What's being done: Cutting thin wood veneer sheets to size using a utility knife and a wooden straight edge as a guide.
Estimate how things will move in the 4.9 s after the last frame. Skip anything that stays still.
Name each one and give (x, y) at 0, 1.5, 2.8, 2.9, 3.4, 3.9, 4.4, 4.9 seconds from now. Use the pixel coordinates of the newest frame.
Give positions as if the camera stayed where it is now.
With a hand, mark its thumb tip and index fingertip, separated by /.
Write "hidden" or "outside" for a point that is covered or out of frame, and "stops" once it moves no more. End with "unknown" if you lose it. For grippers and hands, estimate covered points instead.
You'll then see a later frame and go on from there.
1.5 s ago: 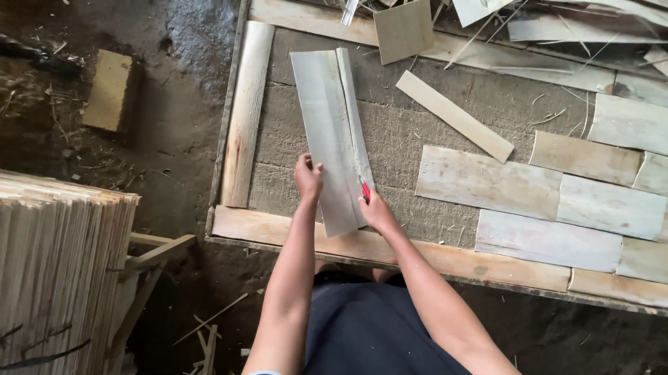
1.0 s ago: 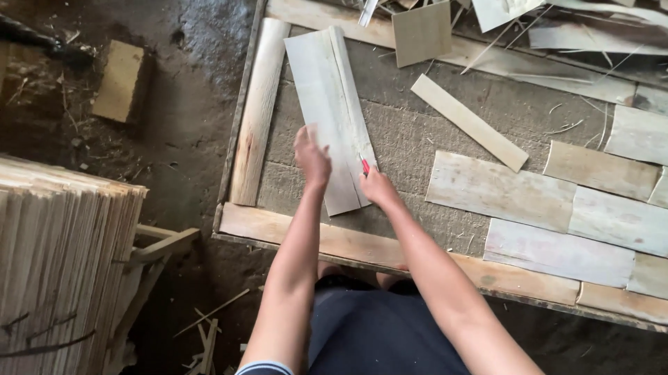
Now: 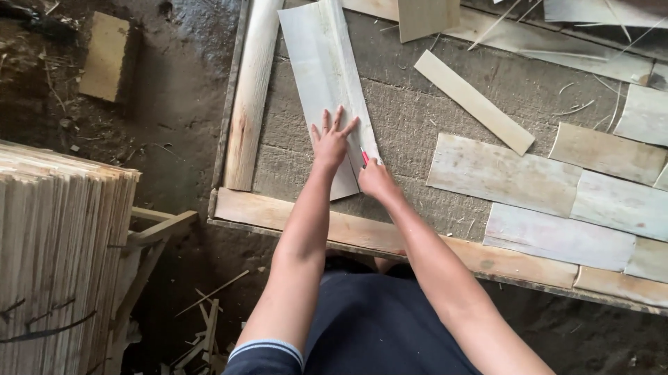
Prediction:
wide pale veneer sheet: (325, 96) (325, 96) (325, 96) (325, 96) (330, 112) (338, 96) (322, 135) (331, 133)
red utility knife: (365, 157) (388, 153) (484, 102) (485, 100) (559, 25) (413, 145) (438, 140) (447, 120)
wooden straight edge: (474, 102) (474, 102) (474, 102) (477, 102) outside (527, 9) stops
narrow pale veneer strip: hidden (358, 83) outside stops
left hand: (342, 142)/(358, 119) (352, 150)/(352, 125) (351, 153)/(332, 123) (350, 151)/(326, 123) (325, 130)/(317, 122) (341, 132)/(331, 127) (333, 151)/(324, 151) (359, 160)/(353, 167)
right hand: (361, 168)/(374, 167) (377, 171)/(388, 168) (474, 124)/(485, 105) (478, 116)/(486, 97) (523, 43)/(546, 36) (393, 173)/(409, 161) (414, 154)/(429, 146) (432, 132)/(437, 126)

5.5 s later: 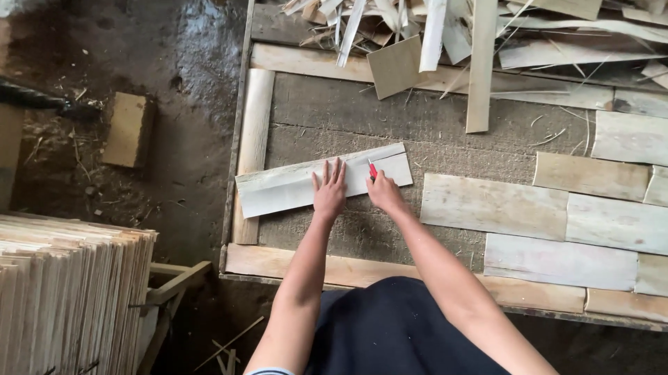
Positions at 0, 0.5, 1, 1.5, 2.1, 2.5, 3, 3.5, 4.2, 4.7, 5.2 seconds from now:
red utility knife: (373, 171) (359, 167) (357, 166) (358, 164) (361, 185) (368, 209) (479, 107) (495, 108) (385, 200) (377, 211) (373, 210)
wooden straight edge: (481, 63) (481, 63) (481, 63) (481, 63) (481, 63) (481, 63) (489, 44) (486, 57) (354, 169) (351, 179) (349, 179)
left hand: (344, 186)/(345, 164) (346, 185)/(344, 161) (347, 184)/(344, 162) (347, 184)/(345, 161) (346, 184)/(344, 162) (345, 184)/(343, 159) (348, 186)/(347, 161) (348, 183)/(347, 159) (335, 192)/(343, 162) (355, 187)/(345, 159) (357, 192)/(346, 162)
right hand: (364, 181)/(371, 184) (351, 179)/(359, 180) (352, 177)/(361, 178) (352, 175)/(362, 176) (357, 194)/(369, 193) (364, 219)/(373, 220) (461, 119)/(475, 116) (477, 114)/(486, 114) (373, 210)/(376, 206) (367, 220)/(369, 215) (364, 221)/(367, 217)

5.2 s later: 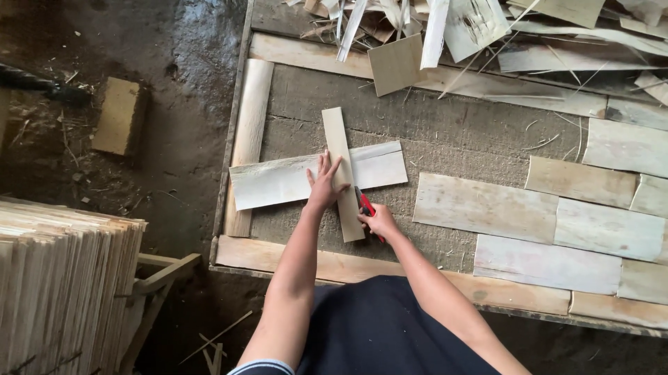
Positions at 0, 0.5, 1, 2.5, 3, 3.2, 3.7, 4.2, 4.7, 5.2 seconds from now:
red utility knife: (366, 206) (368, 206) (369, 205) (366, 190) (355, 160) (353, 161) (354, 169) (361, 202) (363, 176) (355, 157)
right hand: (357, 217)/(360, 213) (357, 216)/(360, 213) (358, 213)/(361, 211) (359, 196)/(365, 203) (348, 169)/(356, 174) (348, 170)/(357, 174) (351, 179)/(360, 179) (354, 218)/(365, 216) (358, 184)/(364, 187) (349, 164)/(357, 168)

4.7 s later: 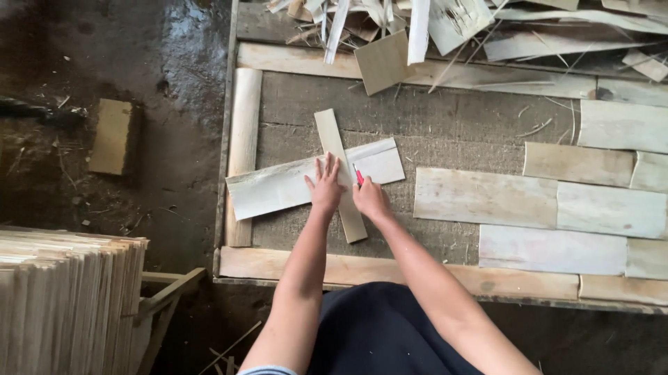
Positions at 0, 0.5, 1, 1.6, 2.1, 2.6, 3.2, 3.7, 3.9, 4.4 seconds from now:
wide pale veneer sheet: (314, 179) (314, 179) (314, 179) (314, 179) (314, 179) (314, 179) (320, 180) (339, 188) (360, 194) (385, 209)
red utility knife: (359, 177) (350, 160) (349, 158) (355, 181) (363, 215) (389, 211) (431, 208) (423, 242) stops
wooden straight edge: (340, 175) (342, 178) (342, 178) (341, 178) (339, 177) (361, 161) (476, 165) (488, 152) stops
left hand: (346, 191)/(338, 159) (347, 190)/(340, 159) (345, 189)/(339, 160) (345, 190)/(339, 160) (346, 191)/(337, 160) (337, 182)/(320, 154) (344, 208)/(336, 154) (353, 232)/(361, 174) (367, 241)/(381, 180) (409, 252)/(428, 200)
right hand: (354, 186)/(361, 188) (344, 166)/(353, 170) (342, 167)/(351, 170) (352, 189)/(363, 186) (352, 228)/(367, 223) (372, 230)/(393, 215) (429, 201)/(448, 200) (435, 174)/(434, 186) (450, 178)/(444, 189) (491, 195)/(487, 203)

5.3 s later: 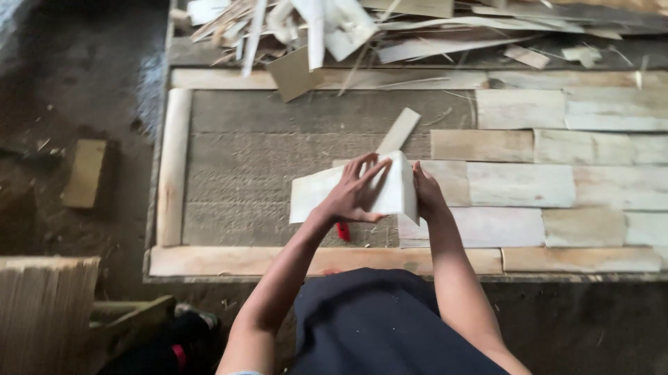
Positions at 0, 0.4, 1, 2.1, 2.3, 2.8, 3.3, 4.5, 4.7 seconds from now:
wide pale veneer sheet: (357, 191) (367, 169) (359, 180) (353, 196) (352, 196) (373, 202) (349, 187) (366, 160) (370, 160)
left hand: (384, 224)/(387, 160) (380, 159)/(400, 146) (403, 157)/(384, 162) (409, 163)/(389, 179) (410, 160)/(390, 178) (419, 152)/(401, 176) (395, 145)/(379, 163) (375, 169)/(399, 142) (377, 172)/(401, 143)
right hand: (415, 160)/(403, 173) (454, 163)/(446, 168) (462, 161)/(459, 173) (453, 162)/(449, 183) (450, 165)/(446, 184) (449, 171)/(443, 185) (465, 160)/(447, 163) (447, 170)/(454, 166) (443, 169)/(449, 165)

